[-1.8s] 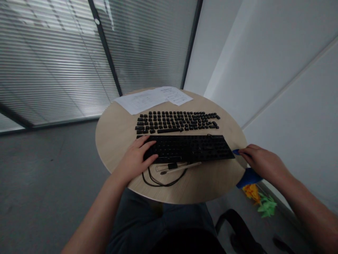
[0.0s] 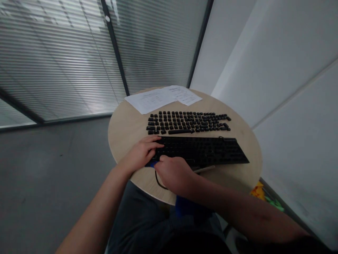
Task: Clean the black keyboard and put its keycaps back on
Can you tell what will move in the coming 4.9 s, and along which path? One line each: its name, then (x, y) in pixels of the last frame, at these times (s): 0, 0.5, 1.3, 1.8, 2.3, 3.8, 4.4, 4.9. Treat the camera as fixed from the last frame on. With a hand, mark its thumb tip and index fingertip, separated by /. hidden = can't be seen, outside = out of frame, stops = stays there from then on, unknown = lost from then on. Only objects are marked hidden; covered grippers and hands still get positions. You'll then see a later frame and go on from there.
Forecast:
blue cleaning cloth: (190, 207) (192, 206) (214, 202) (238, 194) (223, 198) (199, 182) (200, 184) (200, 181)
left hand: (155, 149)/(164, 148) (154, 150)/(164, 148) (154, 149)/(164, 148) (154, 147)/(162, 145) (137, 168)/(146, 166) (140, 174)/(150, 172) stops
right hand: (160, 171)/(160, 173) (172, 168)/(173, 173) (202, 164)/(202, 170) (222, 159)/(218, 163) (170, 149)/(169, 152) (154, 138)/(152, 140) (155, 150)/(158, 154) (162, 142)/(160, 144)

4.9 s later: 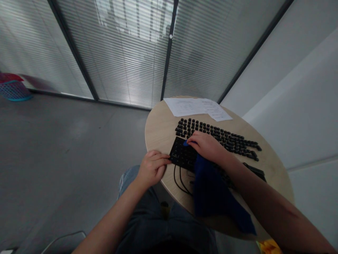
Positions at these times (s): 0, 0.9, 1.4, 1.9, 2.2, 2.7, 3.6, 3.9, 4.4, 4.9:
blue cleaning cloth: (215, 193) (213, 193) (280, 187) (311, 244) (280, 231) (266, 219) (269, 218) (267, 220) (271, 228) (264, 232)
left hand: (164, 162)/(172, 164) (163, 162)/(171, 164) (163, 161)/(171, 162) (170, 160)/(174, 152) (191, 170)/(198, 171) (181, 147)/(184, 145) (188, 164)/(191, 149) (188, 163)/(191, 149) (186, 163)/(190, 148) (180, 160)/(178, 147)
right hand: (189, 144)/(186, 145) (183, 140)/(180, 142) (299, 134)/(282, 130) (302, 188)/(296, 180) (278, 186)/(272, 181) (260, 179)/(255, 175) (238, 167)/(233, 165) (244, 180)/(236, 178) (267, 184)/(260, 182) (271, 190)/(266, 193)

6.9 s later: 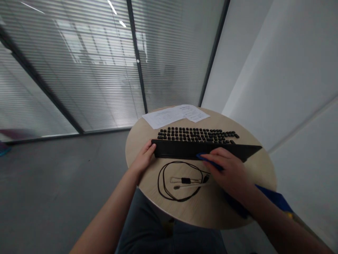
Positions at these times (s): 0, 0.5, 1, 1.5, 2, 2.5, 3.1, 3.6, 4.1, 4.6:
blue cleaning cloth: (264, 198) (207, 193) (222, 191) (230, 188) (235, 192) (169, 157) (156, 152) (155, 154) (157, 152) (156, 158)
left hand: (156, 144)/(160, 141) (157, 148)/(162, 140) (158, 147)/(163, 140) (160, 151)/(163, 139) (160, 151)/(163, 140) (158, 153)/(162, 144) unknown
right hand: (206, 161)/(201, 157) (173, 156)/(167, 156) (241, 192)/(233, 187) (223, 198)/(214, 188) (238, 201)/(232, 189) (177, 169)/(167, 156) (159, 162)/(154, 151) (159, 162)/(154, 153) (160, 161)/(155, 154) (160, 166)/(158, 162)

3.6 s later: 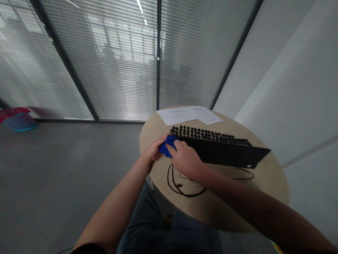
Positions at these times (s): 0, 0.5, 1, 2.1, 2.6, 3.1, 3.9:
black keyboard without keycaps: (214, 152) (214, 150) (214, 150) (206, 148) (204, 147) (204, 147) (210, 149)
blue cleaning cloth: (168, 146) (171, 145) (168, 150) (225, 145) (267, 155) (253, 164) (196, 157)
left hand: (168, 137)/(172, 136) (168, 135)/(175, 135) (170, 132)/(176, 133) (167, 129)/(172, 131) (165, 129)/(171, 131) (167, 128)/(171, 131) (168, 131)/(175, 132)
right hand: (172, 154)/(168, 145) (173, 153)/(169, 147) (172, 158)/(170, 155) (229, 154)/(226, 142) (267, 159)/(268, 149) (253, 170)/(251, 163) (198, 161)/(196, 156)

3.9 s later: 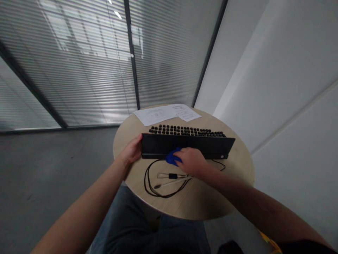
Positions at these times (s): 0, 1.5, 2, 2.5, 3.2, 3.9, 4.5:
black keyboard without keycaps: (187, 147) (185, 147) (183, 151) (185, 151) (191, 154) (187, 159) (187, 160)
blue cleaning cloth: (174, 157) (163, 149) (182, 144) (253, 161) (242, 170) (236, 177) (237, 180)
left hand: (143, 134)/(151, 134) (142, 132)/(150, 133) (142, 133)/(150, 134) (141, 132)/(147, 135) (137, 136)/(151, 141) (139, 158)/(145, 150) (144, 160)/(145, 154)
right hand: (175, 160)/(174, 156) (164, 153)/(165, 150) (185, 149)/(182, 142) (253, 156)/(250, 151) (244, 163)/(240, 156) (236, 170)/(232, 161) (233, 176)/(225, 163)

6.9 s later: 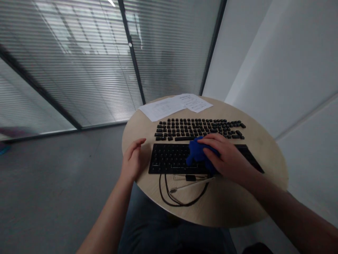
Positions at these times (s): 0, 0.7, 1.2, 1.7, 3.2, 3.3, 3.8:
blue cleaning cloth: (201, 153) (158, 154) (158, 164) (172, 161) (254, 154) (254, 153) (158, 154)
left hand: (140, 148)/(145, 141) (143, 150)/(149, 143) (153, 151)/(159, 146) (157, 151)/(160, 145) (158, 148)/(160, 142) (158, 148)/(160, 142) (157, 155)/(160, 142)
right hand: (204, 149)/(196, 143) (163, 156)/(163, 154) (157, 176)/(155, 166) (173, 164)/(174, 163) (256, 149)/(249, 146) (255, 145)/(249, 142) (158, 166)/(158, 152)

